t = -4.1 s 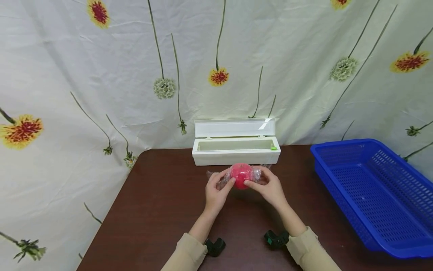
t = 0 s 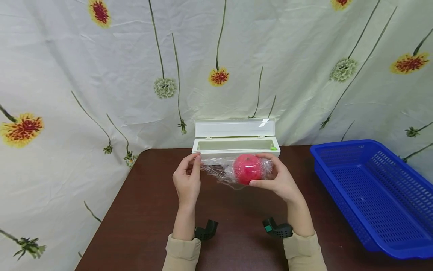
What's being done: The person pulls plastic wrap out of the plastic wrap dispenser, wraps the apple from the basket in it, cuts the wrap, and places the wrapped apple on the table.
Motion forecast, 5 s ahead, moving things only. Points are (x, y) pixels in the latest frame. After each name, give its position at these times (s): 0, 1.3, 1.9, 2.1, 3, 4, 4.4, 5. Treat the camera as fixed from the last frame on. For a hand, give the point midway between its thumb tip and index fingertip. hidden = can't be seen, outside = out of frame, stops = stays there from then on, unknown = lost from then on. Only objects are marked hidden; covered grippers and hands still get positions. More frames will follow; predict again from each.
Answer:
red apple: (248, 169) (241, 172) (240, 171) (240, 170) (236, 170) (229, 170) (227, 169) (231, 171)
left hand: (192, 155) (226, 161) (232, 163) (231, 162) (228, 161) (223, 162) (220, 161) (224, 163)
right hand: (245, 167) (238, 169) (236, 170) (237, 169) (235, 168) (237, 167) (243, 165) (246, 165)

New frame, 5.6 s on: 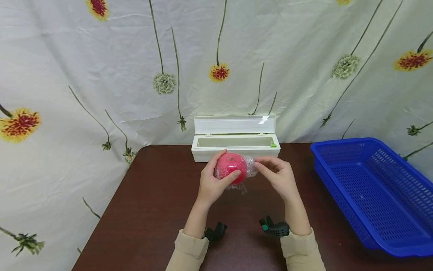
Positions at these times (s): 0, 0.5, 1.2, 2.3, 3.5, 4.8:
right hand: (247, 162) (253, 159) (256, 155) (251, 158) (255, 157) (267, 153)

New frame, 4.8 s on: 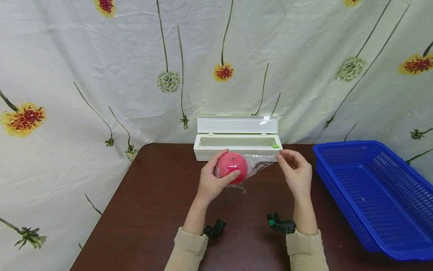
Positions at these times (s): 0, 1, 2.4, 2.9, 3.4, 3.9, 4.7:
red apple: (232, 168) (241, 171) (243, 170) (242, 169) (239, 168) (235, 167) (239, 167)
left hand: (224, 161) (234, 164) (237, 163) (236, 162) (232, 160) (227, 157) (229, 160)
right hand: (270, 153) (246, 155) (240, 154) (240, 154) (238, 156) (234, 165) (236, 166)

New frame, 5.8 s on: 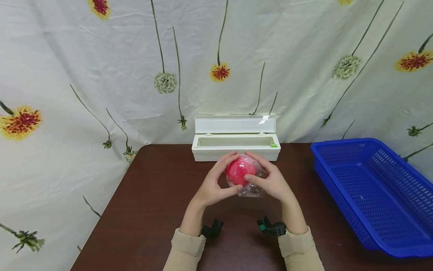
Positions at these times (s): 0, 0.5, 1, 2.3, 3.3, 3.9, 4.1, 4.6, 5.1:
clear plastic wrap sheet: (246, 176) (246, 172) (247, 170) (248, 173) (244, 168) stops
left hand: (231, 172) (228, 167) (227, 166) (235, 170) (229, 163) stops
right hand: (237, 165) (247, 156) (256, 150) (236, 157) (248, 150) (243, 152) (238, 157) (235, 162) (237, 164)

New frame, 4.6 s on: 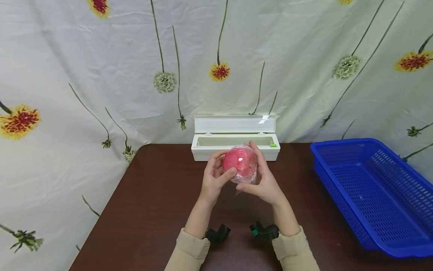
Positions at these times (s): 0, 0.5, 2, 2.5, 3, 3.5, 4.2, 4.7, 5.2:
red apple: (239, 163) (241, 166) (240, 173) (240, 170) (243, 167) (243, 168) (244, 169) (245, 170) (248, 167)
left hand: (224, 159) (227, 161) (233, 168) (230, 164) (233, 163) (233, 163) (235, 167) (237, 171) (237, 164)
right hand: (235, 162) (237, 164) (230, 170) (231, 167) (236, 160) (235, 160) (242, 156) (244, 155) (249, 151)

